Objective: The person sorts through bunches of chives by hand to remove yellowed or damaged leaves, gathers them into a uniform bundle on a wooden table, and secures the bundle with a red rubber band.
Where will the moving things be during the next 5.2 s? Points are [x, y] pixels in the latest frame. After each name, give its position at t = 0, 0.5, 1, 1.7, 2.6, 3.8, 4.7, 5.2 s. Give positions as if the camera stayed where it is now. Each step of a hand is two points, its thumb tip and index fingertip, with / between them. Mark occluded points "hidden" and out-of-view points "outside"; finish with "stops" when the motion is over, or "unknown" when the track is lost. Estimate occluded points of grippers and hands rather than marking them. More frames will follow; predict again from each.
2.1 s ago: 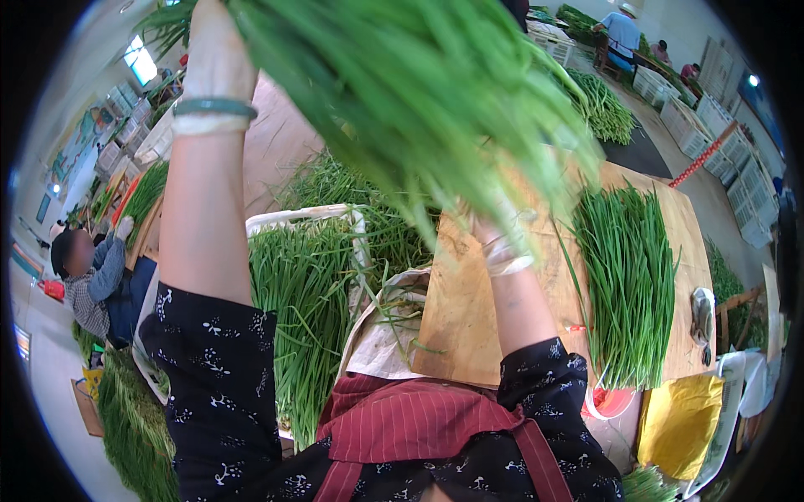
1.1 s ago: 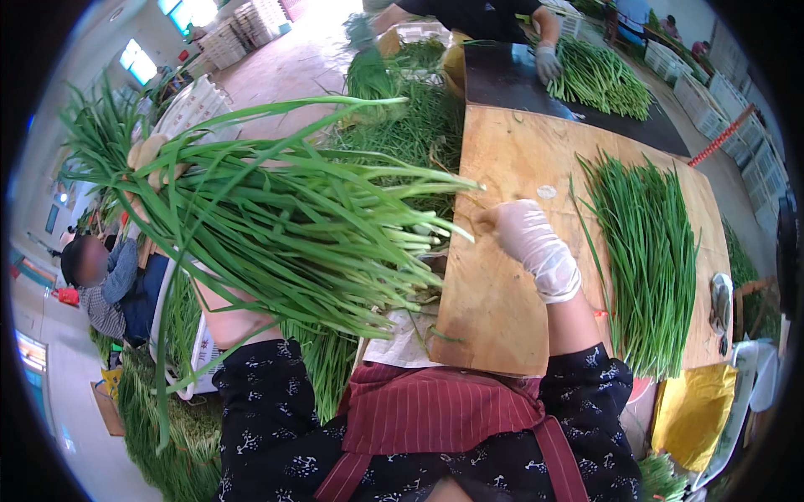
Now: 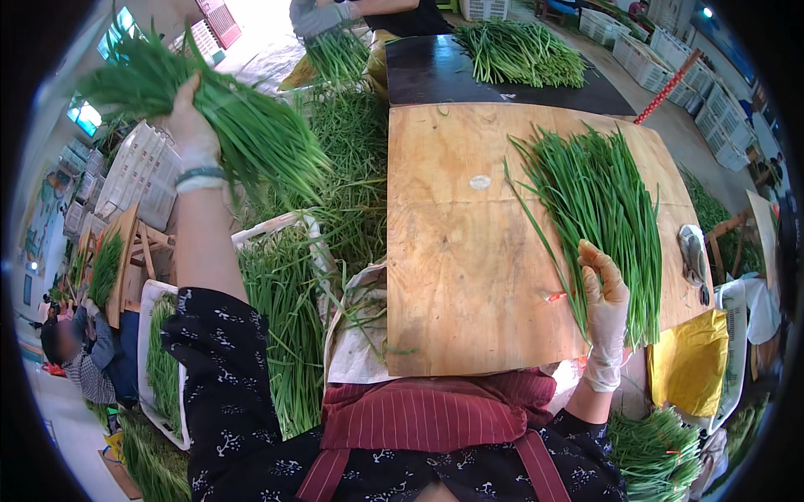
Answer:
bunch of green chives: [226, 119] [405, 161] [392, 263] [448, 218] [442, 233] [449, 246] [436, 230] [423, 234]
left hand: [192, 81]/[201, 76] [277, 140]/[302, 125] [315, 222]/[333, 215] [414, 141]/[416, 139] [422, 265]/[413, 247] [425, 289]/[382, 233] [438, 302]/[380, 274] [429, 308]/[423, 288]
right hand: [585, 269]/[588, 247] [632, 276]/[638, 253] [449, 179]/[453, 170] [494, 281]/[511, 237] [483, 268]/[503, 239] [492, 402]/[488, 396] [449, 309]/[496, 253] [442, 306]/[453, 274]

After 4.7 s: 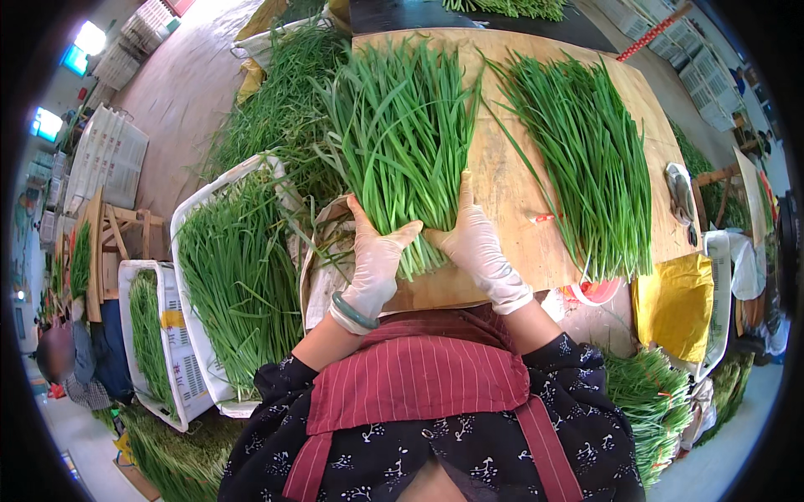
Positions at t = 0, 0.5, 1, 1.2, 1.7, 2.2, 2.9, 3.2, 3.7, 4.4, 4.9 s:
bunch of green chives: [404, 151] [391, 154] [391, 149] [373, 154] [327, 88] [362, 30] [442, 163] [395, 167] [399, 67] [402, 158] [573, 119]
left hand: [413, 228]/[347, 205] [403, 235]/[396, 214] [393, 218]/[398, 213] [371, 232]/[375, 222] [255, 170]/[228, 144] [399, 92]/[381, 79] [385, 191]/[390, 203] [394, 176]/[405, 179] [409, 138]/[380, 89] [411, 159]/[410, 149] [596, 134]/[594, 141]
right hand: [425, 236]/[473, 173] [418, 230]/[427, 197] [393, 237]/[414, 193] [406, 234]/[408, 194] [436, 120]/[436, 117] [425, 109]/[416, 94] [463, 169]/[490, 166] [391, 208]/[406, 188] [407, 175]/[439, 86] [421, 188]/[440, 165] [608, 168]/[609, 148]

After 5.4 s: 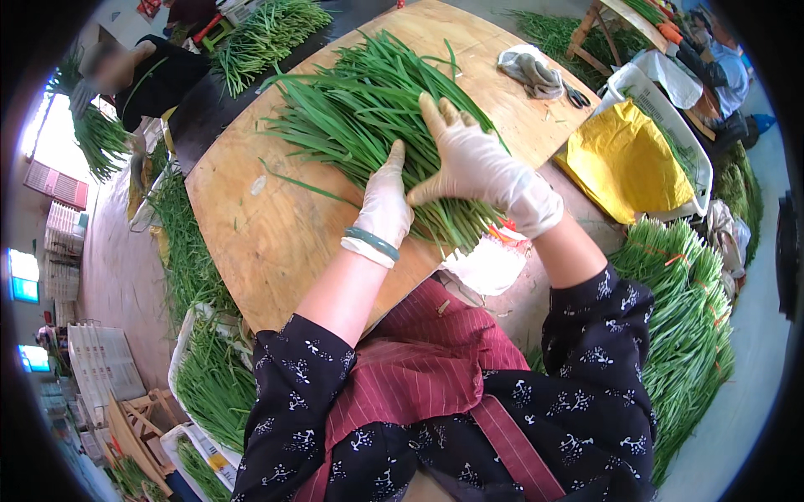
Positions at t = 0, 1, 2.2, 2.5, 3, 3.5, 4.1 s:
bunch of green chives: [383, 132] [367, 151] [395, 126] stops
red band: [370, 226] [370, 226] [376, 187] [372, 185] [366, 183] [362, 187] [358, 186]
left hand: [396, 139]/[405, 143] [440, 219]/[403, 195] [383, 192]/[377, 188] [375, 194]/[374, 191] [371, 186]/[369, 180] [369, 190]/[371, 184] [360, 188]/[360, 182]
right hand: [412, 202]/[431, 95] [402, 172]/[382, 101] [381, 180]/[378, 177] [378, 173]/[378, 167] [506, 127]/[499, 123] [491, 120]/[494, 120] [477, 120]/[474, 122]

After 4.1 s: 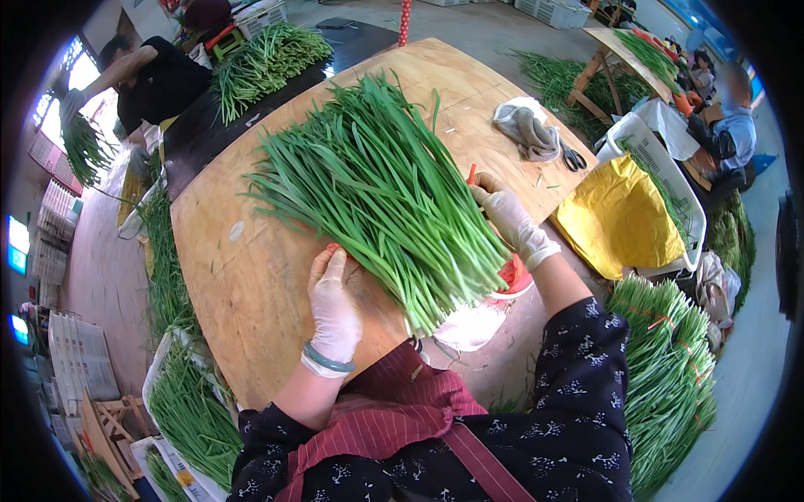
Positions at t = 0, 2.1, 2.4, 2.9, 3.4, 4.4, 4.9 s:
bunch of green chives: [383, 195] [289, 229] [284, 228] [289, 231] [273, 231] [311, 257] [214, 312]
red band: [334, 248] [259, 277] [260, 278] [262, 275] [276, 279] [309, 289] [274, 308]
left hand: [335, 254]/[336, 246] [255, 286]/[255, 283] [255, 287]/[254, 284] [256, 284]/[256, 278] [252, 278]/[257, 277] [268, 307]/[295, 286] [299, 350]/[299, 319]
right hand: [464, 187]/[461, 188] [262, 280]/[265, 281] [264, 279]/[264, 281] [265, 277]/[263, 278] [257, 279]/[253, 273] [352, 279]/[348, 287] [249, 291]/[257, 283]

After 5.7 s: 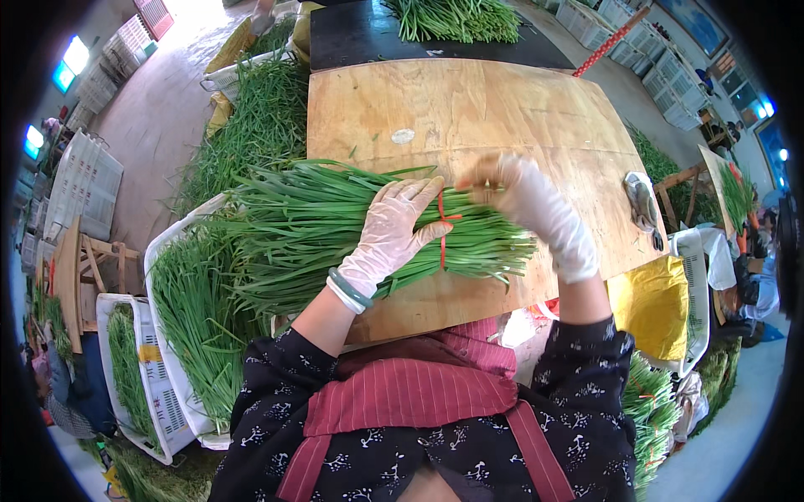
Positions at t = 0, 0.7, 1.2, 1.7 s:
bunch of green chives: [371, 232] [370, 232] [344, 170] [368, 100]
red band: [442, 222] [434, 217] [459, 215] [433, 225]
left hand: [452, 230]/[438, 178] [451, 301]/[448, 271] [415, 237]/[403, 203] [391, 240]/[392, 209]
right hand: [467, 191]/[461, 180] [437, 168]/[449, 157] [434, 246]/[424, 159] [430, 233]/[437, 152]

